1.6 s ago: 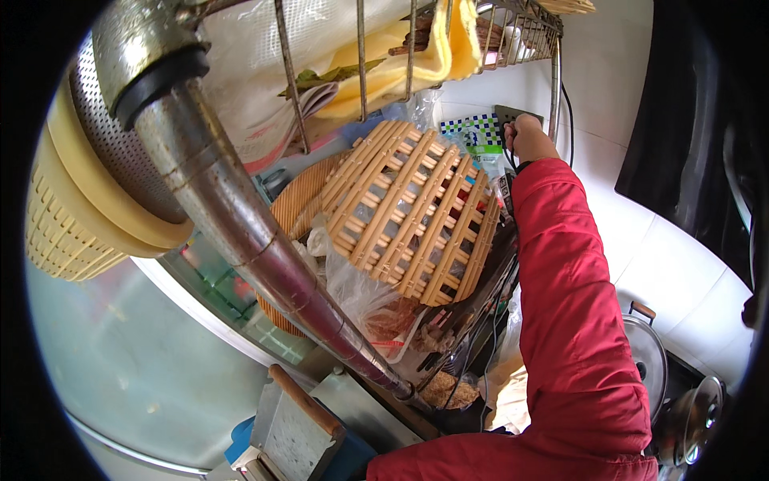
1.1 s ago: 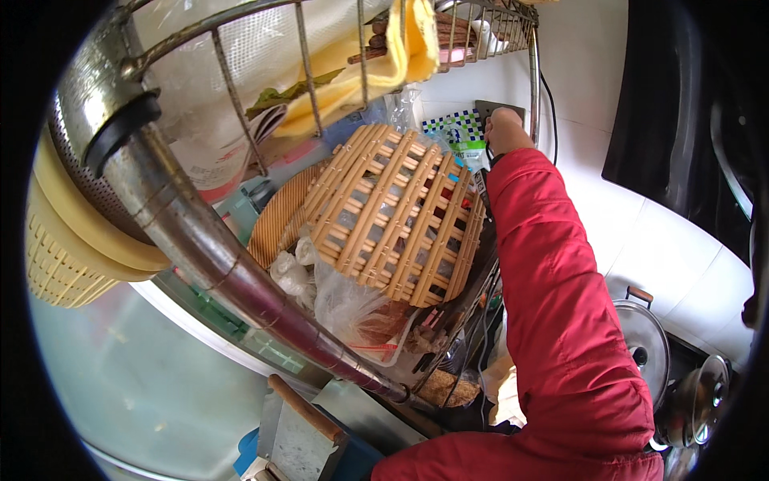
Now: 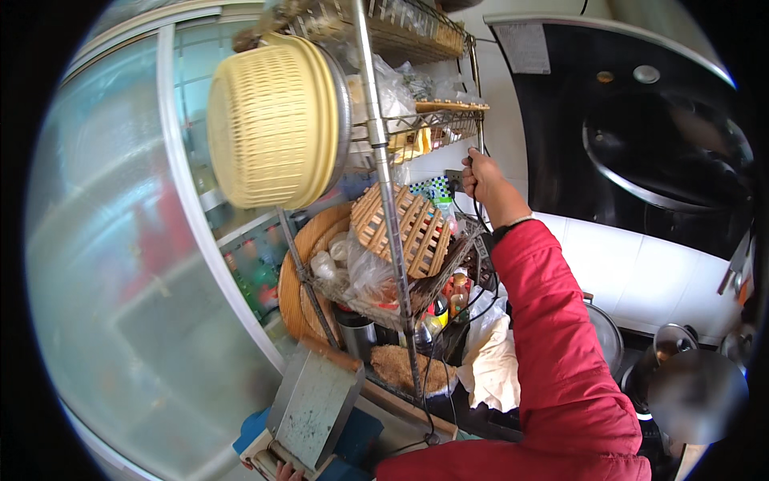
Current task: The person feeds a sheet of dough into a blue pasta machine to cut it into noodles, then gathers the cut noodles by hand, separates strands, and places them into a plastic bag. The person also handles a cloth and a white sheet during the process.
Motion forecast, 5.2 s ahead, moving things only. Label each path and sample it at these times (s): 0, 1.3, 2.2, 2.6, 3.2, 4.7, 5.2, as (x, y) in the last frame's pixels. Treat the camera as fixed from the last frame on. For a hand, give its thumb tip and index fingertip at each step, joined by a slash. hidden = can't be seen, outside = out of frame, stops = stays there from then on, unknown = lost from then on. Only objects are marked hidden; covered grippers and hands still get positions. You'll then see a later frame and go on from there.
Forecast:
black power cord: (466, 315) (631, 378) (250, 404) (236, 356) (270, 365) (319, 373) (319, 373)
left hand: outside/(301, 469) (427, 436)/(430, 432) (198, 425)/(218, 441) (203, 420)/(227, 419) (267, 423)/(258, 400) outside outside

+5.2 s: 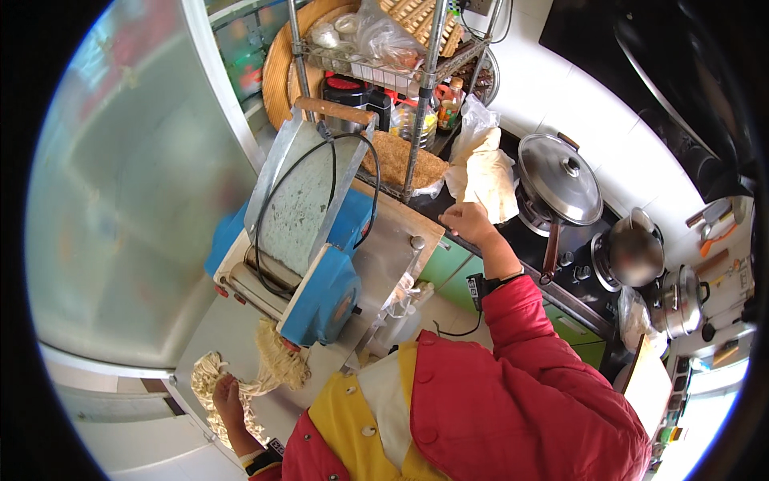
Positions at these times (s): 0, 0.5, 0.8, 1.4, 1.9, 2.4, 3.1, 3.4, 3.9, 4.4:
beige cloth: (487, 178) (484, 169) (478, 161) (509, 126) (454, 150) (313, 244) (284, 298) (290, 270) (373, 302) (435, 242)
left hand: (233, 382)/(232, 377) (231, 375)/(229, 369) (248, 396)/(244, 389) (208, 361)/(206, 354) (311, 294)/(281, 186) (282, 274)/(286, 222) (263, 278)/(278, 222) (226, 286)/(244, 225) (205, 254)/(232, 217) (243, 285)/(228, 243)
right hand: (440, 218)/(446, 219) (454, 187)/(490, 166) (460, 176)/(492, 144) (521, 126)/(525, 112) (505, 109)/(460, 105) (374, 161)/(328, 183) (333, 277)/(300, 197) (352, 244)/(331, 233) (400, 210)/(370, 207) (467, 146)/(448, 110)

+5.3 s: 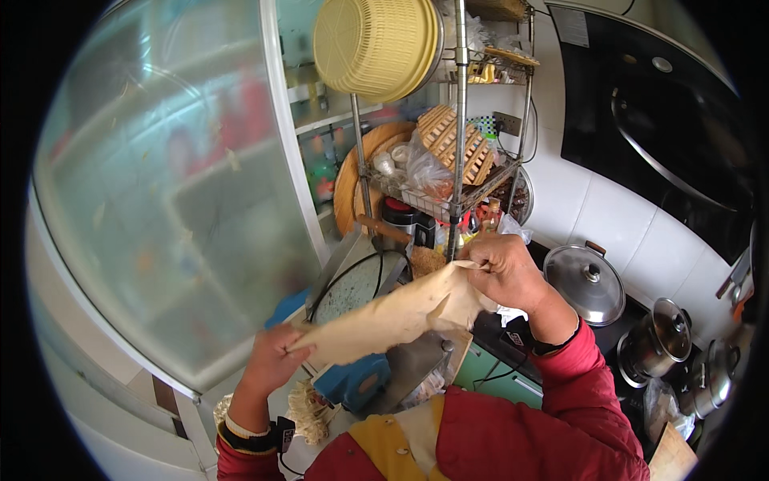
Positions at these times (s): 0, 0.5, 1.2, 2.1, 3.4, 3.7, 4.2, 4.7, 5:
beige cloth: (390, 319) (347, 349) (353, 289) (321, 306) (316, 314) (320, 312) (332, 308) (325, 310) (320, 312)
large white cloth: (512, 315) (512, 315) (512, 315) (512, 315) (515, 288) (525, 274) (515, 218) (383, 251) (319, 312)
left hand: (310, 347)/(311, 337) (307, 310)/(306, 313) (347, 358)/(337, 337) (332, 352)/(336, 326) (324, 360)/(328, 348) (327, 355)/(329, 344) (352, 349)/(334, 303) (330, 304)/(323, 278) (204, 257)/(205, 248)
right hand: (473, 268)/(483, 262) (414, 361)/(389, 330) (404, 280)/(387, 259) (517, 239)/(516, 233) (522, 266)/(522, 266) (545, 235)/(540, 233) (557, 180)/(544, 173) (455, 193)/(438, 174) (430, 215)/(417, 214)

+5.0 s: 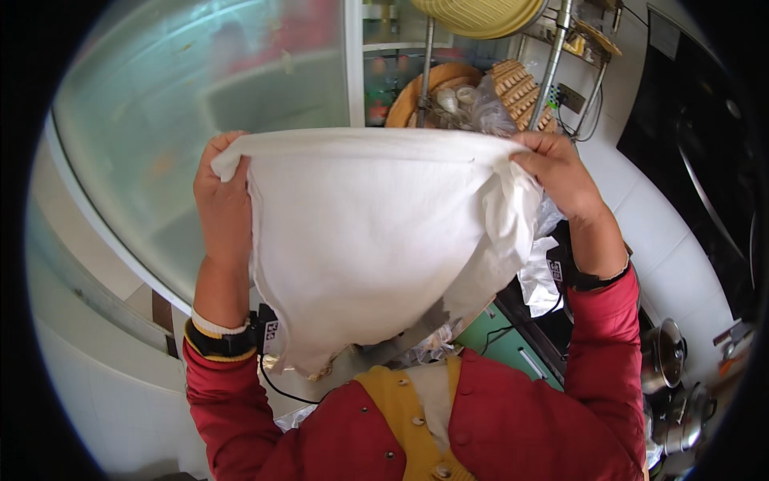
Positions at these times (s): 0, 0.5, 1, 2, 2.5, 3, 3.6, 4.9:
large white cloth: (373, 234) (284, 282) (352, 238) (383, 252) (393, 238) stops
small white cloth: (540, 279) (540, 279) (540, 279) (540, 279) (540, 279) (538, 268) (578, 225) (421, 201)
beige cloth: hidden hidden hidden hidden hidden hidden (560, 252) (334, 237)
left hand: (246, 152)/(249, 143) (156, 180)/(163, 168) (214, 160)/(222, 158) (287, 242)/(280, 242) (330, 285)/(321, 248) (328, 287)/(320, 252) (329, 285)/(322, 251) (290, 218)/(320, 200)
right hand: (513, 158)/(500, 154) (413, 319)/(394, 300) (484, 227)/(479, 211) (425, 140)/(430, 118) (547, 194)/(539, 193) (523, 295)/(545, 273) (576, 244)/(579, 242) (456, 180)/(444, 175)

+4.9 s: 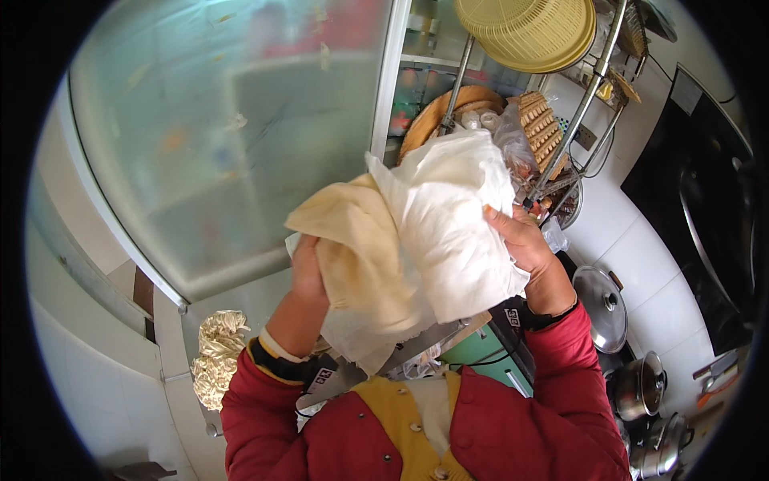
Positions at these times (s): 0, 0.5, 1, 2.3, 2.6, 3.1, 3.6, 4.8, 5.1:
large white cloth: (367, 340) (367, 340) (367, 340) (394, 212) (385, 220) (385, 227) (433, 202) stops
small white cloth: (454, 222) (402, 178) (391, 243) stops
beige cloth: (358, 247) (240, 298) (240, 330) (367, 268) (368, 298) (366, 300) hidden hidden hidden
clear plastic bag with yellow flour: (554, 236) (554, 236) (554, 236) (554, 236) (554, 236) (554, 236) (554, 236) (541, 263) (579, 245)
left hand: (314, 221)/(346, 206) (217, 290)/(234, 266) (224, 320)/(234, 299) (386, 282)/(367, 249) (384, 289)/(373, 247) (397, 282)/(382, 243) (292, 283)/(289, 284) (363, 299)/(368, 287) (373, 296)/(383, 275)
right hand: (488, 207)/(473, 199) (448, 221)/(428, 211) (379, 337)/(343, 300) (443, 186)/(426, 180) (428, 200)/(413, 193) (413, 217)/(400, 212) (372, 291)/(370, 271) (528, 270)/(530, 277) (570, 247)/(567, 252)

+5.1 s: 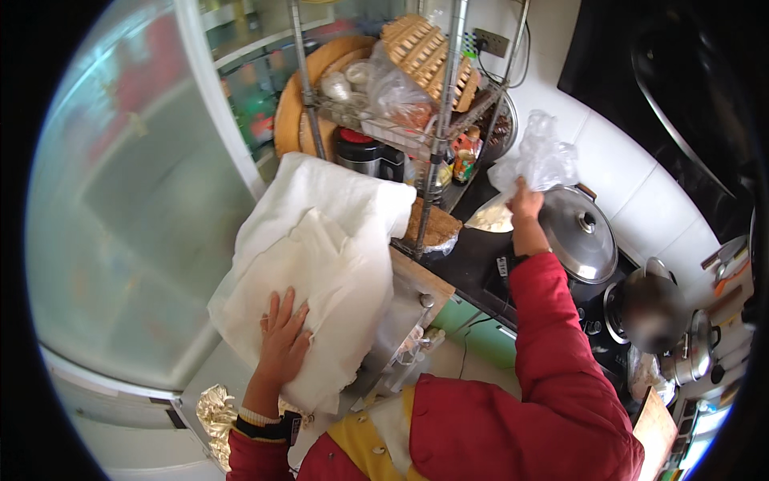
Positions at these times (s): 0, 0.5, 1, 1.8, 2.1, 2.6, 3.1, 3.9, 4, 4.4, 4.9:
clear plastic bag with yellow flour: (529, 171) (462, 115) (284, 249) (261, 387) (290, 354) (282, 304) (283, 284) (296, 260) (297, 264) (289, 284) (281, 296)
left hand: (306, 337)/(307, 309) (316, 332)/(314, 307) (279, 345)/(267, 325) (204, 398)/(168, 314) (275, 386)/(195, 336) (225, 317)/(210, 298) (208, 282)/(216, 276) (292, 305)/(275, 285) (307, 322)/(299, 310) (323, 342)/(314, 330) (281, 339)/(258, 308)
right hand: (518, 176)/(517, 182) (476, 107)/(453, 103) (290, 299)/(295, 272) (273, 405)/(225, 269) (282, 322)/(270, 289) (337, 231)/(319, 229) (348, 225)/(326, 225) (327, 185)/(314, 201) (333, 179)/(320, 190) (302, 313)/(302, 300) (302, 273)/(295, 252)

